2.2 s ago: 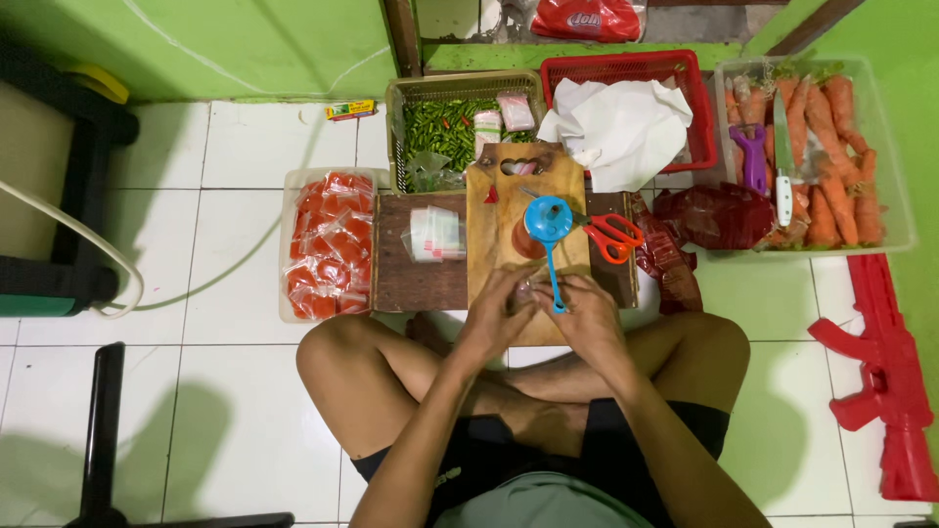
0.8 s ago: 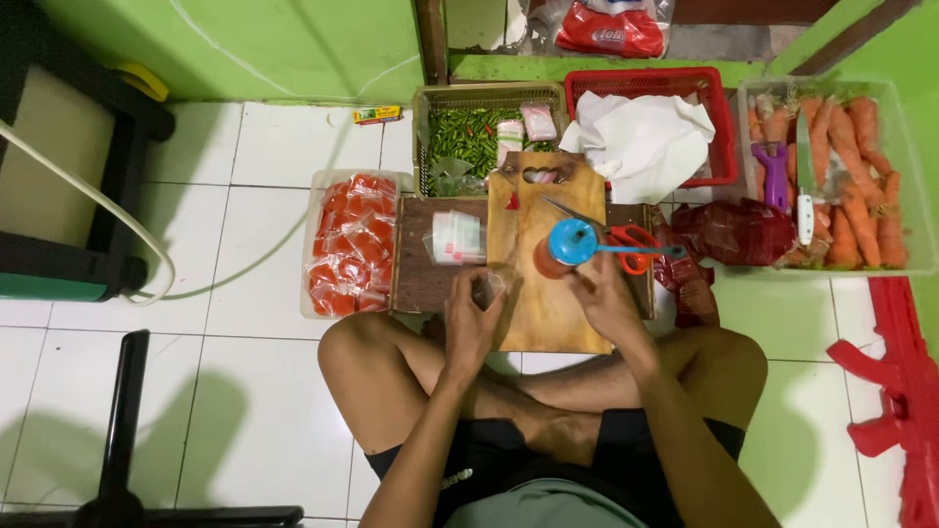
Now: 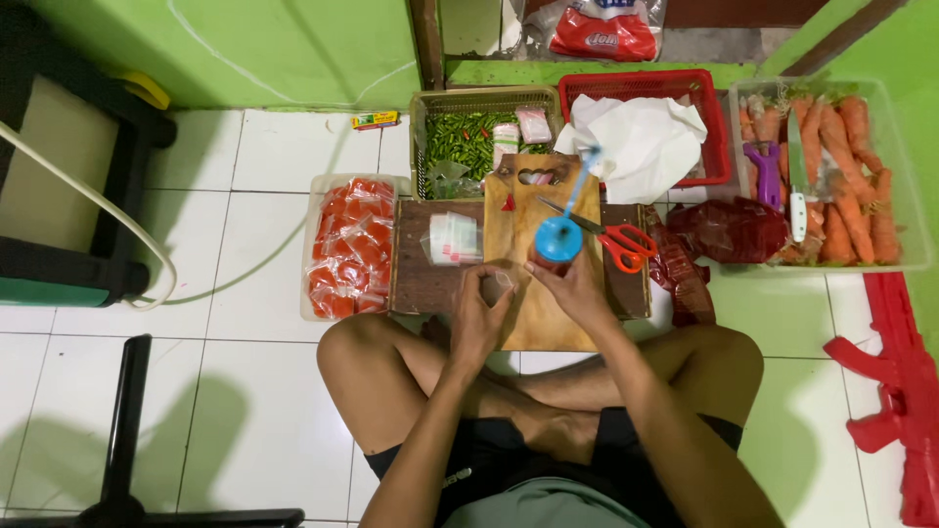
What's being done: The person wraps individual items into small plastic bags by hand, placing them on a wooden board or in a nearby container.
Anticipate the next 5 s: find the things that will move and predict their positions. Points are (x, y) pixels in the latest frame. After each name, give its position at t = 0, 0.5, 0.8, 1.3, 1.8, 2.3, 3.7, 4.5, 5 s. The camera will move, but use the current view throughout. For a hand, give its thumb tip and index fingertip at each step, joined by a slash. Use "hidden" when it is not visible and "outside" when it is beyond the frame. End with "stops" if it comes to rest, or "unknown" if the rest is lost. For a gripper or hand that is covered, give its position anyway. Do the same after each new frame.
sauce squeeze bottle with blue cap: (556, 246) (550, 238) (530, 269) (524, 276) (521, 276) (520, 280) (546, 242) stops
small clear plastic bag: (499, 282) (489, 282) (491, 290) (492, 297) (493, 299) (496, 304) (512, 298) (540, 303) (505, 296)
left hand: (514, 291)/(496, 271) (500, 297)/(482, 274) (512, 299)/(495, 276) (498, 284)/(502, 276) (493, 284)/(499, 277) (498, 287)/(505, 281) (515, 297)/(493, 257) (532, 299)/(541, 297) (495, 291)/(503, 290)
right hand: (524, 273)/(542, 253) (580, 235)/(562, 211) (552, 258)/(540, 249) (542, 246)/(542, 256) (537, 246)/(532, 249) (532, 256)/(533, 258) (538, 283)/(574, 261) (551, 297)/(553, 292) (514, 290)/(517, 286)

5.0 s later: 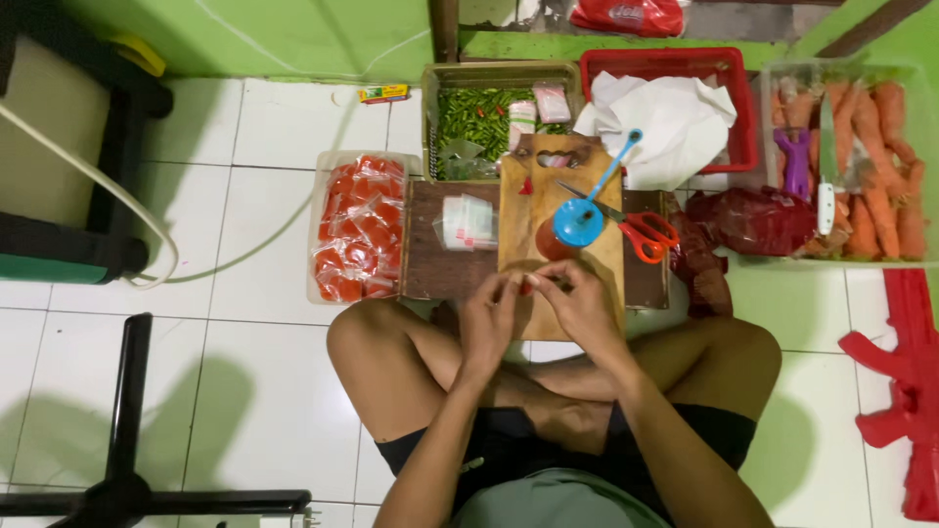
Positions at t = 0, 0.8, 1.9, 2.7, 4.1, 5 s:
sauce squeeze bottle with blue cap: (568, 229) (568, 229) (568, 229) (568, 229) (557, 244) (551, 266)
small clear plastic bag: (525, 285) (506, 261) hidden hidden hidden hidden
small clear plastic bag: hidden hidden (578, 295) (562, 289) (506, 268) (513, 288)
left hand: (516, 280)/(523, 278) (508, 273)/(503, 256) (576, 299)/(567, 299) (571, 303)/(555, 285) (515, 273)/(496, 256) (519, 274)/(523, 269)
right hand: (534, 279)/(537, 274) (515, 257)/(515, 256) (580, 298)/(574, 293) (570, 291)/(574, 289) (589, 242)/(567, 219) (578, 244)/(562, 242)

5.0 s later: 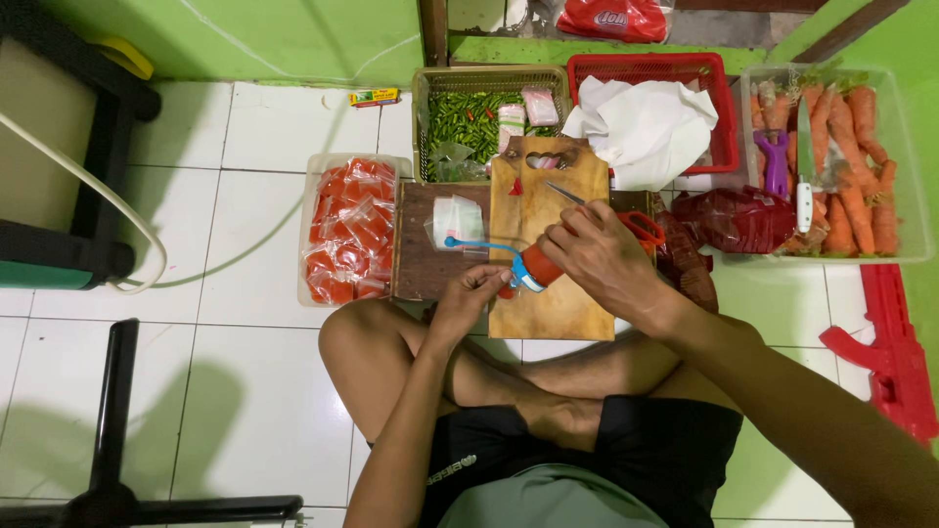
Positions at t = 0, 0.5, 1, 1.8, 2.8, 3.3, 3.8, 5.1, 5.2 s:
sauce squeeze bottle with blue cap: (541, 264) (570, 222) (561, 222) stops
small clear plastic bag: (505, 287) (507, 278) (540, 282) (554, 280) (481, 262) hidden hidden hidden hidden
small clear plastic bag: hidden hidden hidden hidden hidden hidden (521, 259) (561, 283) (561, 289)
left hand: (510, 273)/(514, 269) (493, 266)/(495, 259) (541, 287)/(528, 259) (557, 277)/(561, 275) (482, 263)/(489, 258) (400, 230)/(358, 214) (526, 268)/(522, 263) (565, 300)/(563, 272) (572, 315)/(573, 270)
right hand: (568, 242)/(551, 241) (544, 260)/(579, 211) (556, 272)/(554, 265) (557, 285)/(560, 273) (487, 266)/(491, 260) (468, 250)/(472, 248) (530, 271)/(529, 241) (568, 293)/(577, 292) (565, 292)/(573, 294)

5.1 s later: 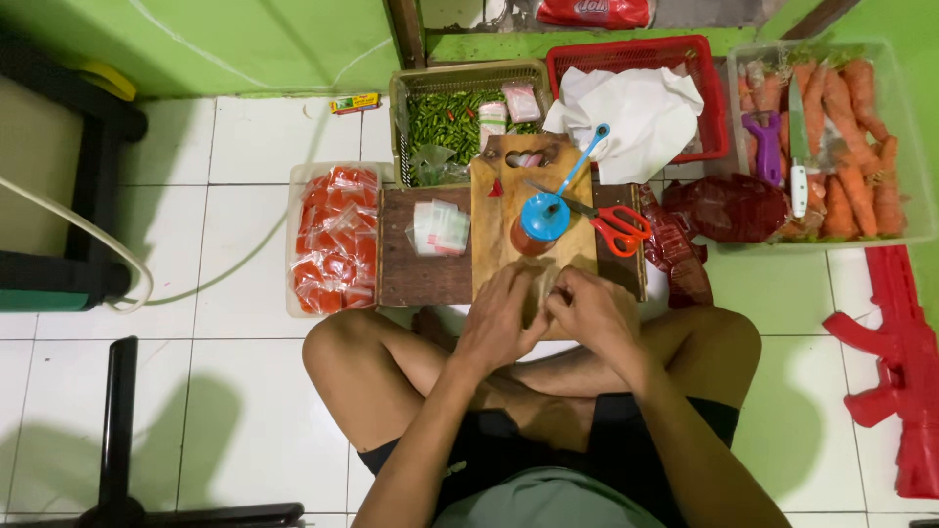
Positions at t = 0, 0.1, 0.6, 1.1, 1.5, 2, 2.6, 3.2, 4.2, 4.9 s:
sauce squeeze bottle with blue cap: (538, 224) (538, 224) (538, 224) (540, 226) (570, 182) (508, 260) (505, 265) (538, 229) stops
small clear plastic bag: (543, 286) (543, 292) (529, 282) (490, 266) (472, 264) (480, 280) (479, 287) (495, 275) (540, 285) (449, 270)
left hand: (545, 304)/(543, 276) (554, 318)/(551, 274) (534, 294)/(527, 273) (498, 275)/(478, 256) (480, 273)/(462, 255) (502, 289)/(490, 265) (482, 272)/(491, 268) (498, 282)/(486, 256) (536, 276)/(542, 273) (433, 265)/(443, 261)
right hand: (552, 295)/(562, 293) (549, 295)/(558, 295) (529, 290)/(530, 285) (515, 247)/(546, 212) (578, 211)/(591, 156) (546, 233)/(527, 232) (536, 233)/(528, 234) (517, 255)/(556, 212) (546, 282)/(549, 275) (453, 265)/(470, 265)

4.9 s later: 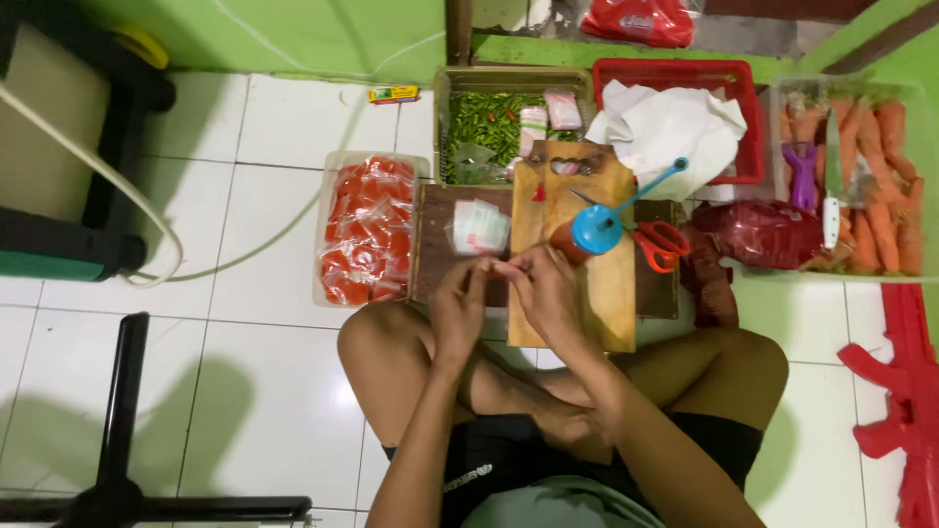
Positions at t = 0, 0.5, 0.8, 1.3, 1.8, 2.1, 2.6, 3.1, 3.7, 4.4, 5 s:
sauce squeeze bottle with blue cap: (585, 236) (585, 236) (585, 236) (585, 236) (585, 236) (585, 236) (585, 236) (585, 236) (585, 236) (585, 236) (614, 205)
small clear plastic bag: hidden hidden (520, 270) (576, 292) (591, 285) (590, 307) (587, 293) (566, 303) (558, 285) (543, 282) (513, 277)
left hand: (482, 264)/(492, 261) (454, 248)/(439, 228) (520, 272)/(517, 268) (579, 288)/(570, 284) (602, 305)/(599, 282) (582, 309)/(579, 309) (597, 323)/(601, 265) (576, 308)/(569, 286) (574, 299)/(557, 261) (559, 290)/(539, 265) (525, 287)/(504, 267)
right hand: (499, 266)/(516, 266) (499, 253)/(495, 247) (525, 268)/(523, 262) (580, 295)/(582, 285) (599, 299)/(598, 293) (596, 305)/(586, 307) (595, 300)/(603, 299) (574, 310)/(573, 296) (565, 288)/(563, 276) (573, 280)/(589, 276) (618, 233)/(624, 193)

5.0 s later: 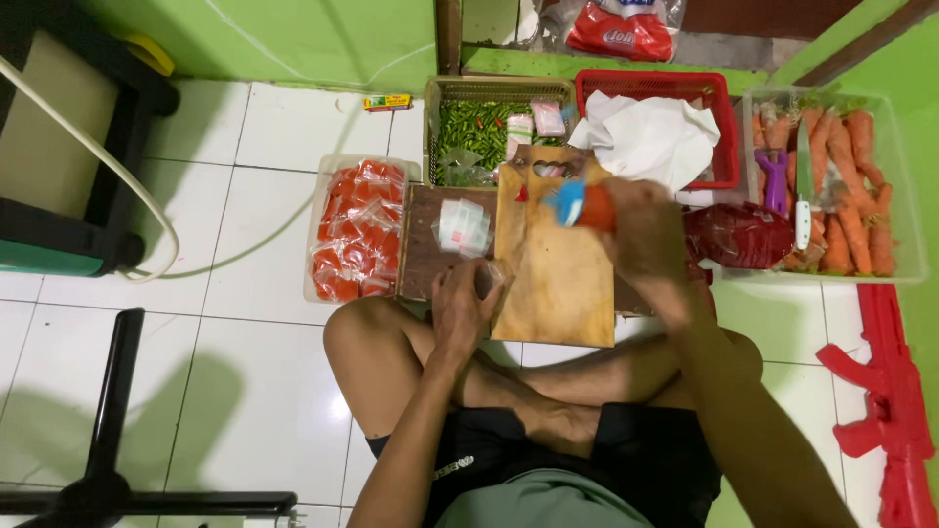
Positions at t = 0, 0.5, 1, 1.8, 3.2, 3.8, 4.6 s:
sauce squeeze bottle with blue cap: (590, 205) (537, 268) (533, 272) (562, 231) stops
small clear plastic bag: (494, 274) (500, 285) (498, 291) (510, 285) (525, 281) hidden hidden
small clear plastic bag: hidden hidden hidden hidden hidden (462, 240) (520, 268)
left hand: (506, 284)/(486, 264) (524, 299)/(510, 273) (508, 283)/(510, 275) (496, 271)/(498, 262) (524, 277)/(532, 269) (403, 239)/(409, 238) (526, 283)/(521, 277)
right hand: (595, 233)/(599, 194) (562, 246)/(553, 245) (557, 247)/(550, 250) (537, 265)/(563, 221) (529, 281)/(534, 274) (459, 247)/(464, 241) (528, 277)/(516, 265)

